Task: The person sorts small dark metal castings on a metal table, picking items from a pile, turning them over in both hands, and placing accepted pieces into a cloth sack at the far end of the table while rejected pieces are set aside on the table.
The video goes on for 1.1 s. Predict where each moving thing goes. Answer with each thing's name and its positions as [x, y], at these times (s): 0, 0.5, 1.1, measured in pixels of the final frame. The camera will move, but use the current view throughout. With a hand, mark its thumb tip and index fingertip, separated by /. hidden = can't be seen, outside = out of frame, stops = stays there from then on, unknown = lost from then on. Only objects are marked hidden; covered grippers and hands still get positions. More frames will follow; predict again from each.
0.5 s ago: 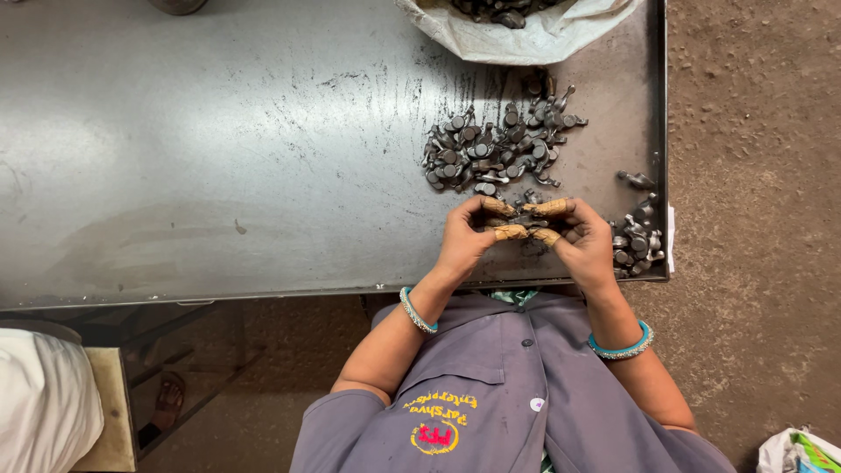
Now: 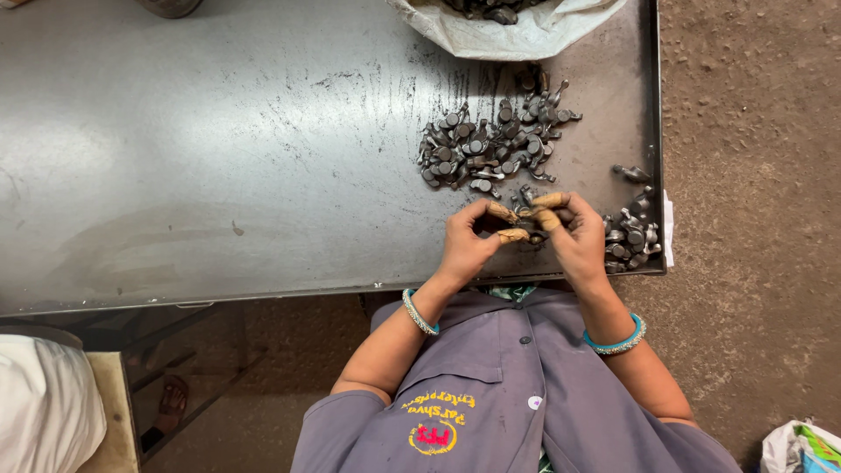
handful of small dark metal castings: [531, 225] [582, 229] [789, 245]
left hand: [515, 232]/[507, 217] [519, 225]/[518, 202] [485, 179]/[485, 171]
right hand: [537, 210]/[536, 200] [593, 220]/[594, 208] [782, 216]/[796, 220]

